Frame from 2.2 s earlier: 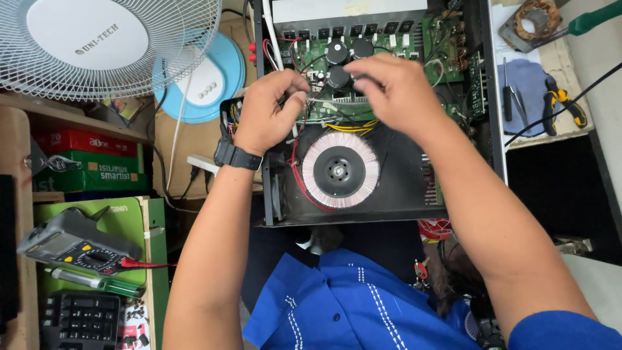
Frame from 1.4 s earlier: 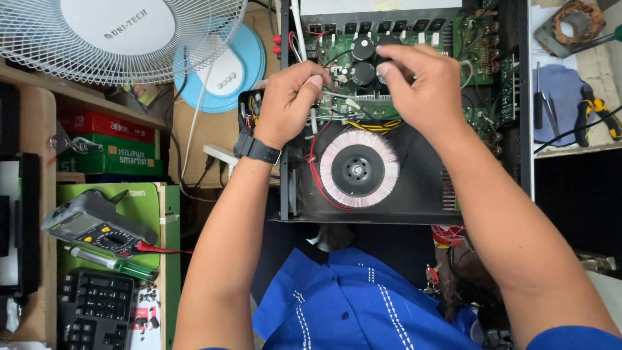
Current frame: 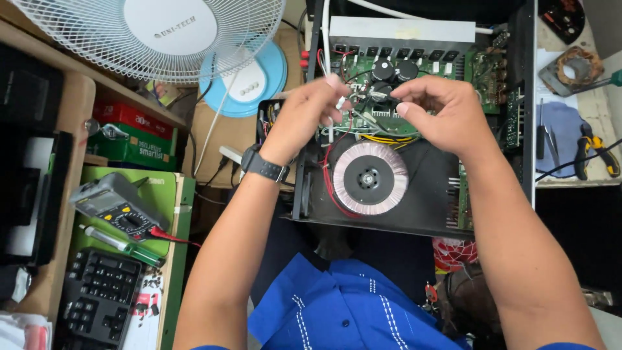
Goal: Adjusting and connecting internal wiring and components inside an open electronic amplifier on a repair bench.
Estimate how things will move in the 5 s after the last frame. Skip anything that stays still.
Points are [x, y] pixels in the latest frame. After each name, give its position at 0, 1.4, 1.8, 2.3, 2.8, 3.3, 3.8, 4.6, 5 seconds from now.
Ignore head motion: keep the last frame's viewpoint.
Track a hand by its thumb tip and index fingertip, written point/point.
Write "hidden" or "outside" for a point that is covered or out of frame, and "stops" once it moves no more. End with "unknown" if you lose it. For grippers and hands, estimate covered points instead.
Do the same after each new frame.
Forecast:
grey cable with white connector: [371, 101] [368, 124] [366, 130] [367, 131] [366, 129] [371, 106] [369, 100] stops
left hand: [333, 80]/[349, 94] [362, 120]/[367, 113] [352, 125]/[361, 132] [351, 128]/[358, 140] [352, 126]/[356, 129] [355, 107]/[353, 104] [362, 110]/[362, 93] [349, 110]/[358, 97] [347, 99]/[353, 91]
right hand: [401, 108]/[396, 94] [381, 125]/[375, 119] [380, 131]/[376, 130] [379, 132]/[381, 133] [378, 130]/[386, 127] [389, 113]/[391, 105] [389, 99]/[385, 96] [395, 99]/[390, 94] [384, 104]/[380, 99]

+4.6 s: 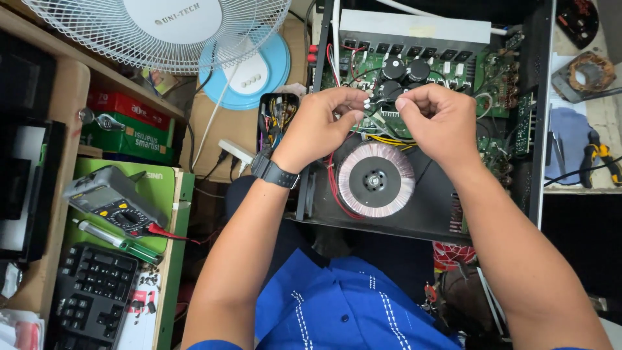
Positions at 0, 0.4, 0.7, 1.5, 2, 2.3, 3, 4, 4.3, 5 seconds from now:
grey cable with white connector: [379, 102] [375, 101] [373, 100] [359, 109] [349, 103] [351, 101] stops
left hand: [358, 111]/[369, 98] [357, 100]/[364, 91] [357, 100]/[362, 93] [348, 107]/[357, 111] [347, 92]/[351, 105] [325, 127]/[341, 114] [339, 110]/[339, 92] [338, 99]/[337, 104] [342, 109]/[340, 99] [344, 104]/[340, 97]
right hand: [406, 101]/[401, 96] [394, 106]/[390, 100] [392, 107]/[389, 96] [365, 112]/[358, 101] [355, 101]/[348, 94] [355, 93]/[357, 94] [360, 98]/[351, 83] [357, 88]/[357, 91] [358, 89]/[357, 88] [357, 93]/[353, 81]

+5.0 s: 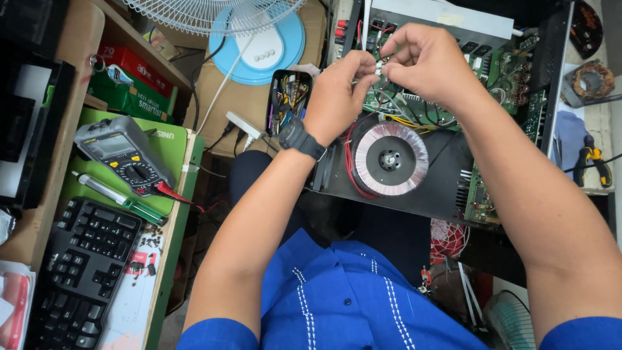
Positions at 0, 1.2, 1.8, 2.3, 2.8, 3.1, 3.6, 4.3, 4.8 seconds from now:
grey cable with white connector: [381, 71] [383, 105] [381, 112] [376, 88] [378, 88] [378, 90] [374, 95] [384, 99] [390, 110]
left hand: [375, 77]/[373, 68] [351, 127]/[353, 133] [350, 126]/[353, 134] [351, 127]/[354, 134] [349, 128]/[353, 134] [349, 128]/[352, 134] [349, 126]/[351, 134] [360, 84]/[364, 92] [362, 70]/[369, 73]
right hand: [388, 68]/[385, 55] [375, 86]/[373, 55] [377, 84]/[367, 58] [379, 75]/[372, 66] [376, 71]/[374, 69] [383, 73]/[374, 71] [369, 77]/[370, 80] [374, 81]/[376, 83] [389, 87]/[386, 96]

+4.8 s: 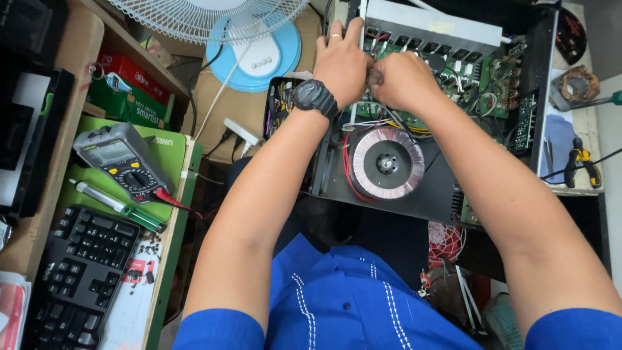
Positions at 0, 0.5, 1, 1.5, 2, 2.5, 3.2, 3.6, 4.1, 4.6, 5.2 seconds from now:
grey cable with white connector: [387, 111] [388, 113] [388, 113] [390, 111] [391, 109] [391, 113] [387, 99] [388, 100] [398, 99] [413, 89] [418, 87]
black wire with white connectors: hidden hidden hidden hidden hidden hidden hidden [415, 116] [415, 116] [433, 94] [473, 75]
left hand: [358, 73]/[366, 76] [355, 63]/[357, 72] [356, 63]/[359, 75] [355, 64]/[360, 76] [356, 65]/[359, 78] [359, 63]/[360, 72] [358, 62]/[363, 69] [360, 57]/[369, 55] [372, 103]/[401, 88] [400, 108]/[413, 75] [407, 84]/[407, 82]
right hand: [386, 88]/[383, 98] [387, 89]/[388, 94] [384, 87]/[391, 92] [380, 85]/[386, 91] [381, 87]/[384, 90] [377, 88]/[380, 90] [379, 77]/[376, 75] [443, 107]/[429, 107] [415, 137]/[410, 111] [427, 101]/[427, 87] [483, 77]/[471, 70]

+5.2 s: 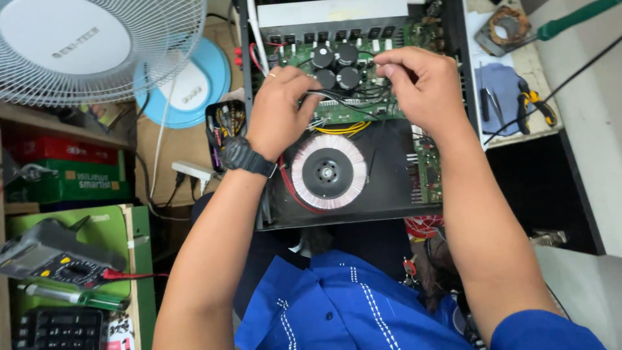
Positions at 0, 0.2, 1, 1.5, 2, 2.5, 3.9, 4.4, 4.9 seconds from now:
grey cable with white connector: [328, 94] [330, 95] [333, 98] [331, 111] [320, 111] stops
black wire with white connectors: [374, 70] [384, 82] [421, 136] [421, 42] [329, 86] [326, 96] [324, 99] [324, 103] [329, 109]
left hand: [320, 92]/[319, 89] [321, 91]/[319, 86] [324, 95]/[322, 90] [326, 110]/[330, 103] [310, 88]/[316, 72] [315, 85]/[320, 87] [311, 97]/[316, 101] [317, 102]/[318, 108] [326, 105]/[328, 109]
right hand: [389, 66]/[375, 62] [388, 85]/[374, 83] [426, 133]/[417, 126] [411, 65]/[413, 52] [345, 89]/[338, 82] [342, 94]/[335, 88] [335, 101]/[332, 98] [333, 103]/[327, 94] [343, 105]/[339, 107]

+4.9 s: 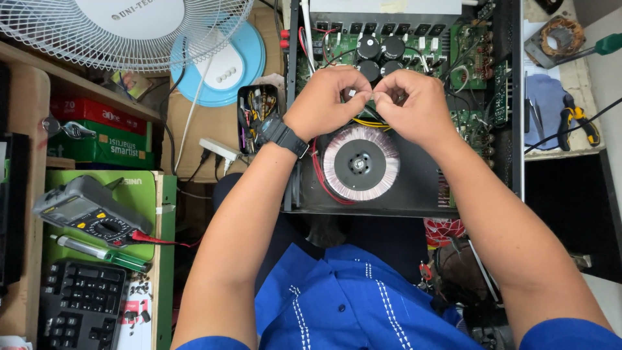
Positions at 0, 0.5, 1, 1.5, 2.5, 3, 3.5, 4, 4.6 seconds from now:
black wire with white connectors: [369, 98] [369, 91] [372, 88] [365, 81] [368, 89] [362, 92] [361, 94] [364, 94] [359, 106]
left hand: [366, 95]/[367, 99] [359, 87]/[366, 85] [364, 87]/[367, 83] [326, 45]/[331, 53] [319, 103]/[330, 79] [322, 103]/[329, 82] [323, 101]/[328, 81] [322, 98]/[322, 93] [337, 119]/[325, 86]
right hand: [382, 97]/[377, 98] [384, 92]/[377, 93] [374, 94]/[369, 77] [379, 84]/[375, 77] [374, 89]/[373, 85] [371, 94]/[365, 89] [371, 95]/[364, 90] [374, 91]/[369, 86] [371, 105]/[360, 103]

